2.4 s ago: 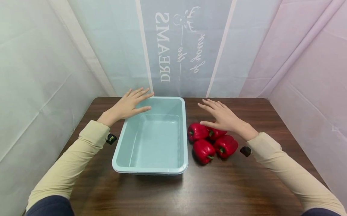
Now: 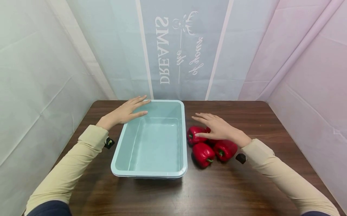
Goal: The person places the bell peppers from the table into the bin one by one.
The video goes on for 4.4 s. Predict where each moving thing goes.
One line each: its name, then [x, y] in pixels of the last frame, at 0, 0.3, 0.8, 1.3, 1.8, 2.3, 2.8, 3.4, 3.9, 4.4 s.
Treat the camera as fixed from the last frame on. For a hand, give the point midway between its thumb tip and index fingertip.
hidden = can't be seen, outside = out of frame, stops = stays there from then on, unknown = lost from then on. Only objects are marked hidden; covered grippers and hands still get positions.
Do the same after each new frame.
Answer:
right hand: [197, 127] [197, 127] [197, 130] [196, 131] [196, 132] [195, 132] [194, 132] [194, 134] [194, 133] [195, 130]

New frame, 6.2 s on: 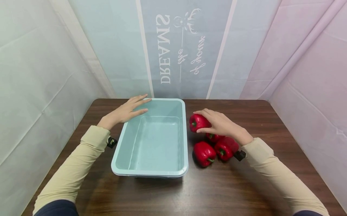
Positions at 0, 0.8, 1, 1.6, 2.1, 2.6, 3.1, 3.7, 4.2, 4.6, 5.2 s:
red bell pepper: [200, 124] [201, 120] [200, 118] [200, 115] [200, 115] [200, 115] [199, 113] [199, 111] [198, 110] [196, 109] [195, 107]
right hand: [199, 123] [199, 120] [199, 118] [198, 115] [199, 115] [198, 115] [198, 113] [198, 111] [197, 110] [196, 109] [194, 108]

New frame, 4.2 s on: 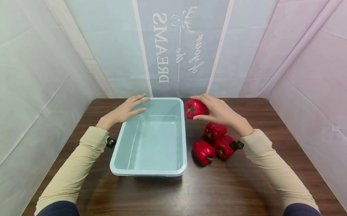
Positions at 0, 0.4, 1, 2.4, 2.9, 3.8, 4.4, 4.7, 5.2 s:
red bell pepper: [196, 109] [194, 108] [192, 107] [188, 107] [185, 105] [180, 99] [178, 104] [178, 106] [177, 106]
right hand: [195, 109] [194, 108] [192, 107] [188, 108] [184, 105] [179, 99] [176, 104] [176, 106] [175, 106]

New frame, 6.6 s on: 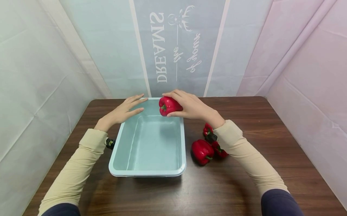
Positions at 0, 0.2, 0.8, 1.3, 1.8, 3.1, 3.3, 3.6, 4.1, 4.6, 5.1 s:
red bell pepper: [170, 106] [170, 107] [169, 106] [168, 104] [166, 105] [167, 110] [167, 109] [156, 142] stops
right hand: [167, 106] [167, 107] [167, 106] [165, 104] [164, 104] [164, 109] [165, 108] [165, 99] [167, 99] [169, 100] [171, 101]

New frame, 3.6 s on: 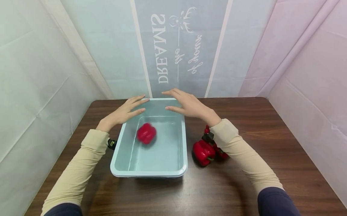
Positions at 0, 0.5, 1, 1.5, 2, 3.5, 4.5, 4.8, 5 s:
right hand: [166, 102] [168, 101] [170, 103] [172, 103] [174, 101] [179, 101] [182, 104] stops

